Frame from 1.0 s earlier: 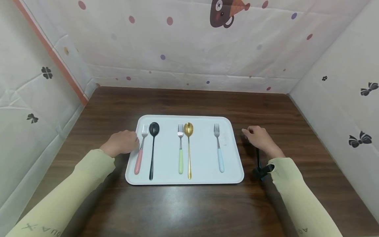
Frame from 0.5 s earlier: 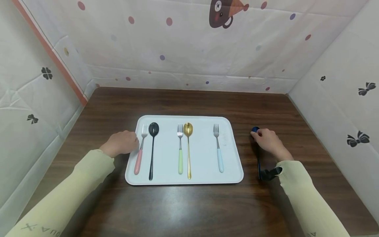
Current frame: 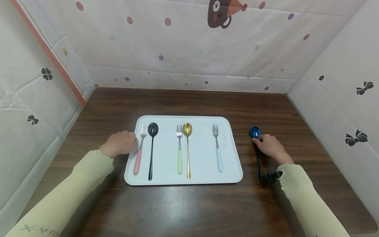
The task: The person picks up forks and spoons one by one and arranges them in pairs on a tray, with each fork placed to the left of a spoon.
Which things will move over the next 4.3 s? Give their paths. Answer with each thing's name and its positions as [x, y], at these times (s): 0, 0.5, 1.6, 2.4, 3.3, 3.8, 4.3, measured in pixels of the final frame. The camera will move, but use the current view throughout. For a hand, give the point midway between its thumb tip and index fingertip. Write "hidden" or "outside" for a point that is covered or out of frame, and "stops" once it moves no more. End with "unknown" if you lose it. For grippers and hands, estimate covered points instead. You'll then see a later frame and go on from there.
blue metal spoon: [258, 152] [257, 152] [253, 151] [242, 149] [232, 148] [229, 148] [227, 148]
right hand: [260, 144] [258, 142] [256, 143] [243, 141] [233, 141] [230, 139] [228, 140]

